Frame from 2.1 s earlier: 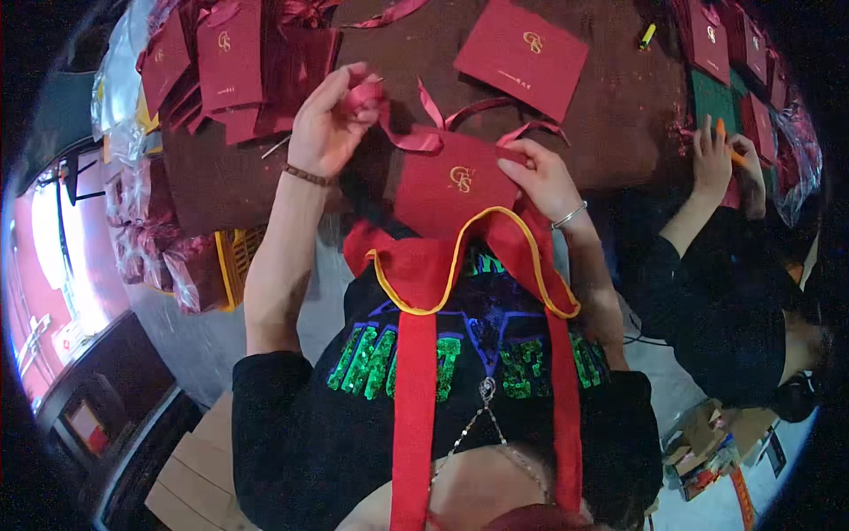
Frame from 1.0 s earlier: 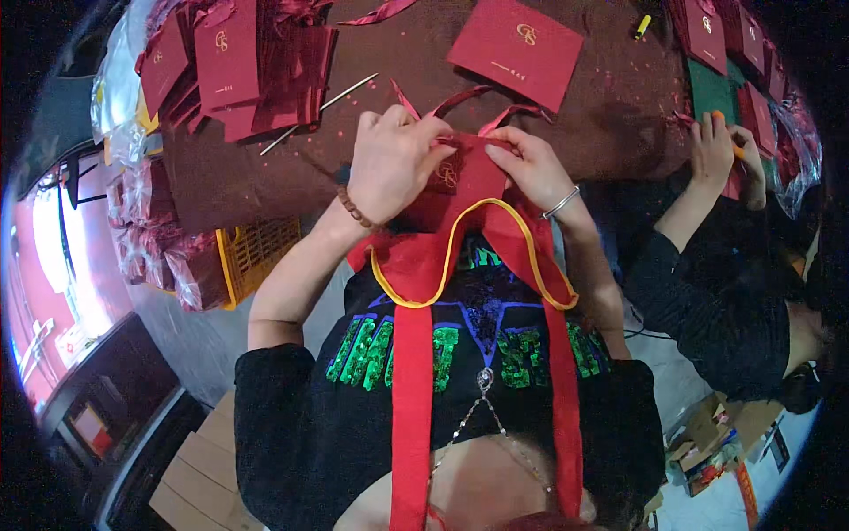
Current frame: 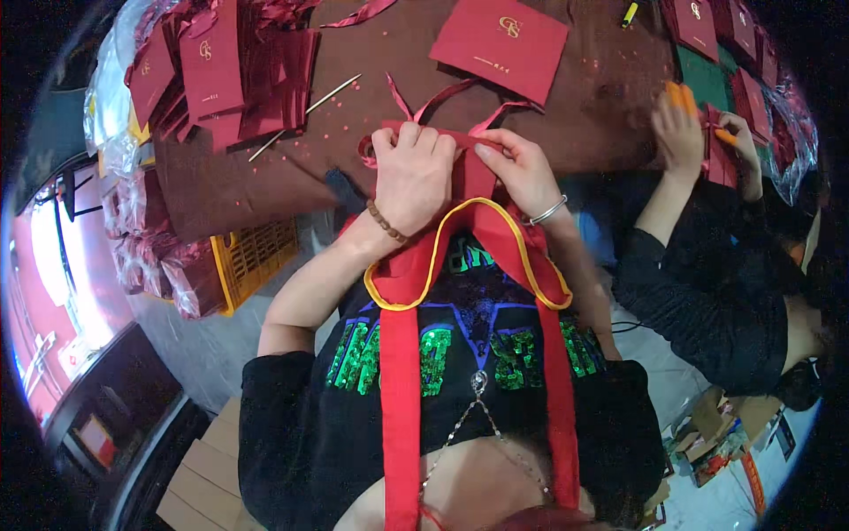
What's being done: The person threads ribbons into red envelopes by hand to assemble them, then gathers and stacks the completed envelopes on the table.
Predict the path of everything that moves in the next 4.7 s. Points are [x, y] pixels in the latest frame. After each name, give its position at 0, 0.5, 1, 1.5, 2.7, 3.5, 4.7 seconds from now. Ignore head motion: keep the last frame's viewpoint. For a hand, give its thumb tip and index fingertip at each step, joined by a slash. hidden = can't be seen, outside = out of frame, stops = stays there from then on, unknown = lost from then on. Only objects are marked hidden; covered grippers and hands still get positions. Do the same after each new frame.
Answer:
red envelope with gold logo: [458, 179] [460, 177] [454, 185] [435, 199] [417, 188] [451, 185] [166, 54]
red satin ribbon: [367, 150] [366, 160] [370, 161] [436, 183] [432, 102] [444, 103] hidden
left hand: [449, 156]/[442, 153] [455, 154]/[442, 154] [465, 171]/[455, 162] [451, 145]/[441, 141] [420, 45]/[430, 52] [430, 146]/[425, 137] [187, 84]/[159, 57]
right hand: [477, 152]/[472, 137] [474, 160]/[472, 141] [478, 170]/[482, 148] [466, 178]/[468, 155] [448, 185]/[456, 156] [484, 153]/[501, 141] [457, 97]/[452, 77]

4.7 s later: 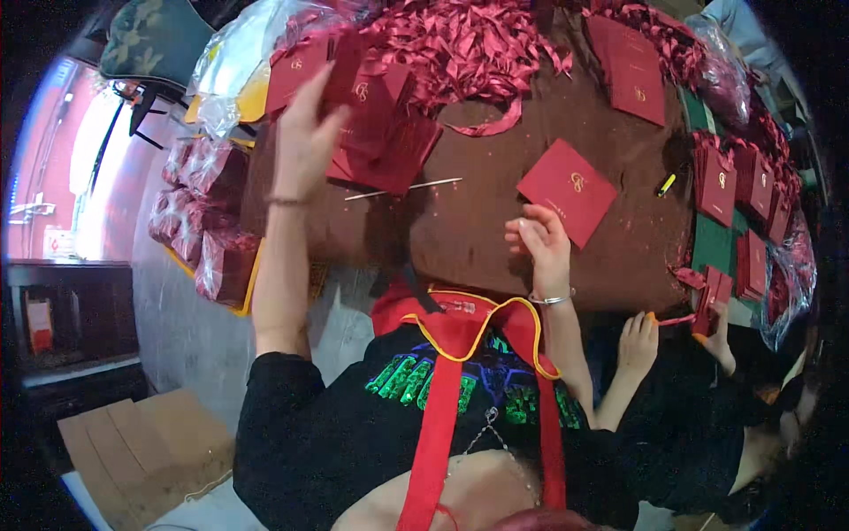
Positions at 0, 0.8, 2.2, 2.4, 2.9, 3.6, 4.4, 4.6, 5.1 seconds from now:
red envelope with gold logo: [342, 73] [368, 87] stops
red envelope with gold logo: [566, 191] [565, 189] [550, 227] [544, 251] [517, 276] [515, 283] stops
red satin ribbon: [494, 127] [501, 123] [485, 136] [486, 203] [418, 225] stops
left hand: [350, 111]/[337, 72] [485, 141]/[485, 132] [525, 169]/[520, 160] [511, 160]/[512, 154] [498, 241]/[504, 229] [514, 243]/[511, 238] [508, 247]/[505, 241] [505, 246]/[501, 242] [505, 243]/[497, 240]
right hand: [526, 224]/[526, 208] [571, 222]/[587, 204] [572, 207]/[580, 191] [562, 225]/[563, 208] [528, 252]/[526, 239] [519, 257]/[519, 241] [514, 261]/[513, 246] stops

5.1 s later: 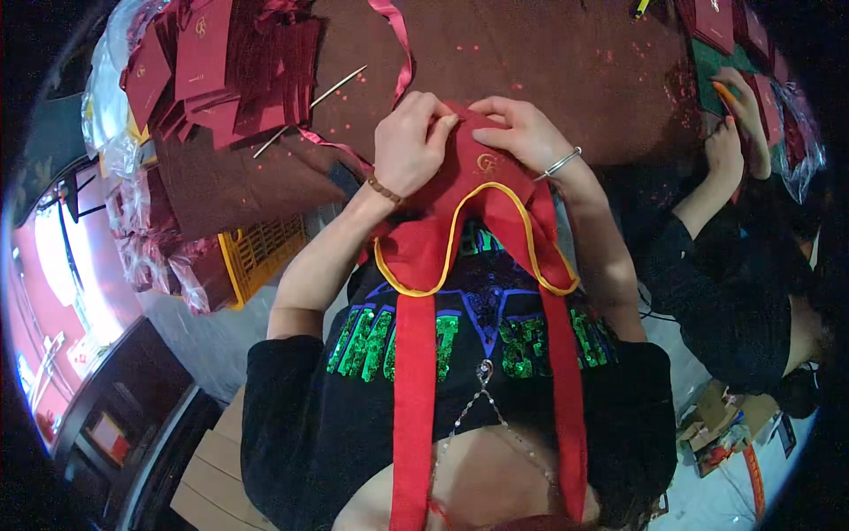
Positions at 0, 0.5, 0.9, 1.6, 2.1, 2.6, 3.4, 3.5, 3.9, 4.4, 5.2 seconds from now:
left hand: [453, 119]/[442, 118] [456, 127]/[445, 126] [454, 129]/[448, 128] [461, 133]/[451, 131] [461, 134]/[452, 134] [457, 134]/[452, 137] [453, 135]/[444, 133] [450, 135]/[442, 134] [457, 135]/[449, 134] [457, 143]/[453, 138] [456, 140]/[457, 128]

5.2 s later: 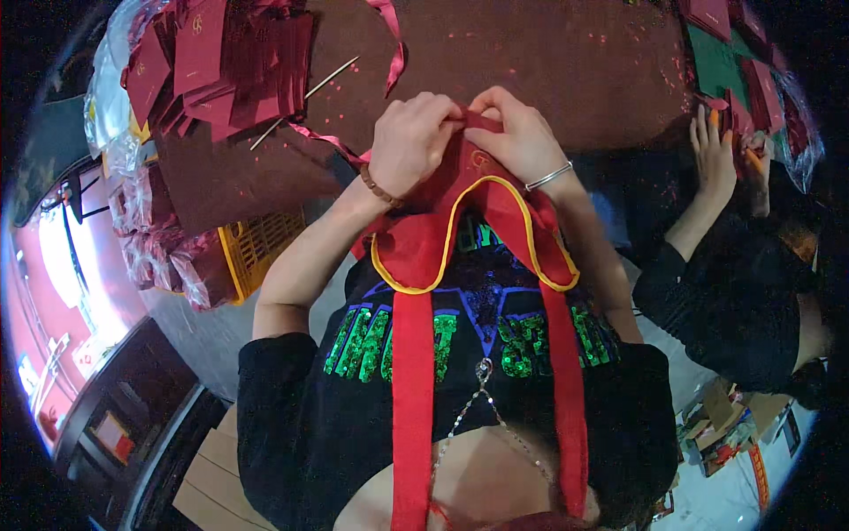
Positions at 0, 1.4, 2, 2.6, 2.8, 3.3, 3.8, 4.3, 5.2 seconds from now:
red envelope with gold logo: [471, 166] [467, 167] [480, 158] [481, 144] [471, 146] [493, 150] stops
red satin ribbon: [340, 145] [337, 134] [420, 128] [374, 100] [398, 64] [410, 111] [411, 113] [411, 114] [404, 115]
left hand: [453, 127]/[453, 116] [460, 106]/[453, 109] [415, 152]/[426, 81] [234, 146]/[245, 111] [327, 91]/[345, 60] [494, 132]/[496, 123] [503, 125]/[496, 120] [501, 123]/[494, 119] [496, 124]/[494, 119]
right hand: [471, 130]/[477, 110] [491, 144]/[504, 122] [526, 151]/[532, 136] [527, 126]/[531, 111] [522, 126]/[524, 111] [523, 131]/[523, 113] [522, 134]/[524, 116] [521, 135]/[522, 115] [513, 138]/[514, 116]

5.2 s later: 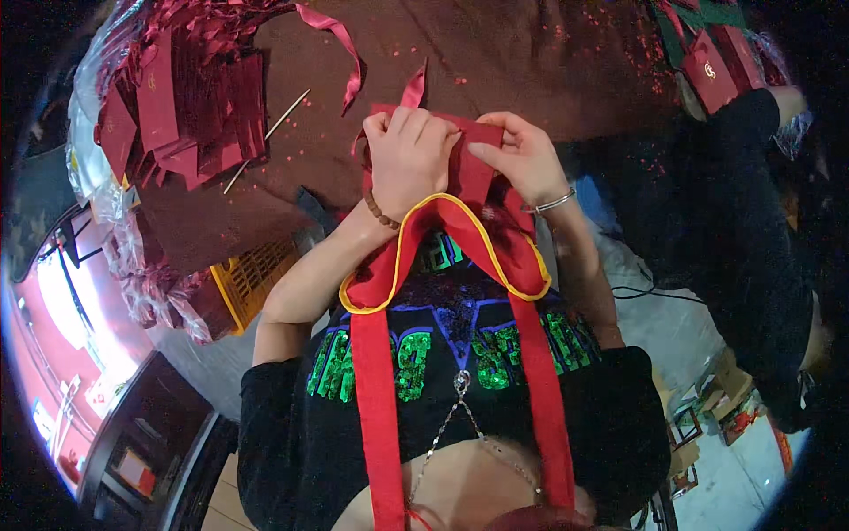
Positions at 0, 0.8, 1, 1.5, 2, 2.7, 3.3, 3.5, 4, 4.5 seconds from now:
red envelope with gold logo: [456, 163] [445, 176] [421, 179] [412, 177] [419, 177] [423, 175] [448, 66] [459, 81] [457, 85] [464, 86]
red satin ribbon: [358, 143] [347, 164] [433, 181] [426, 185] [417, 189] [430, 139] outside [445, 8] [441, 7] [439, 9]
red satin ribbon: [348, 42] [348, 42] [348, 42] [348, 42] [348, 42] [348, 42] [348, 42] [348, 42] [296, 64] [110, 243]
left hand: [452, 137]/[448, 133] [444, 151]/[435, 130] [437, 132]/[425, 124] [438, 128]/[428, 131] [408, 67]/[401, 65] outside [385, 57]/[396, 50] [369, 81]/[380, 57] [321, 126]/[328, 104] [90, 265]/[77, 244]
right hand: [473, 148]/[472, 124] [466, 163]/[460, 141] [465, 166]/[458, 146] [451, 167]/[451, 141] [462, 167]/[458, 135] [475, 163]/[480, 127] [556, 57]/[544, 44] [526, 66]/[532, 52] [442, 60]/[438, 43] [431, 61]/[426, 27]

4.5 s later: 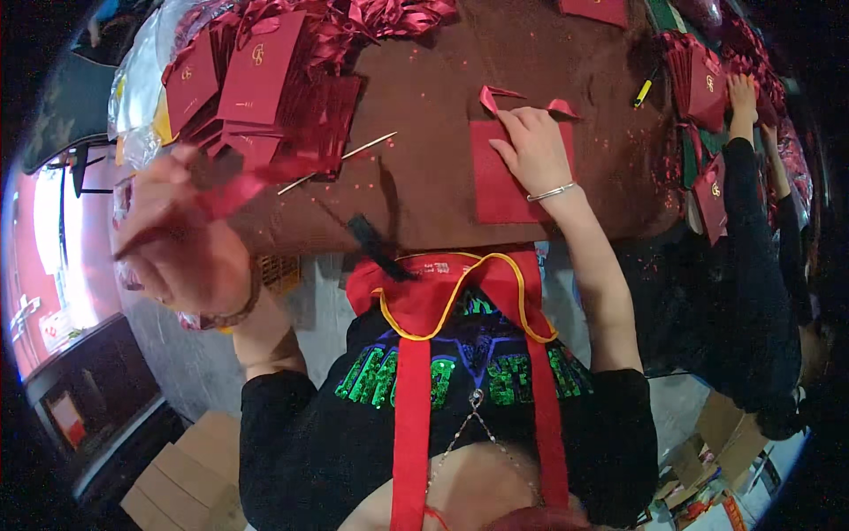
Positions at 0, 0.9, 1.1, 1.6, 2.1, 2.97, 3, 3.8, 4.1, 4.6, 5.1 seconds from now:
red envelope with gold logo: [517, 173] [502, 204] [496, 210] [483, 234] [481, 239] [481, 243] stops
red satin ribbon: [517, 101] [505, 129] [499, 135] [474, 161] [471, 163] [474, 168] stops
red satin ribbon: [239, 192] [367, 187] [358, 191] [347, 196] [362, 228] [383, 236] stops
left hand: [173, 201]/[171, 171] [472, 168]/[472, 137] [461, 184]/[467, 162] [447, 185]/[444, 177] [459, 195]/[452, 190] [461, 202]/[455, 199] [459, 201]/[452, 199] [464, 202]/[455, 201] stops
right hand: [497, 143]/[502, 113] [510, 169]/[503, 148] [504, 175]/[498, 154] [483, 201]/[478, 187] [479, 206]/[471, 190] [480, 213]/[471, 196] stops

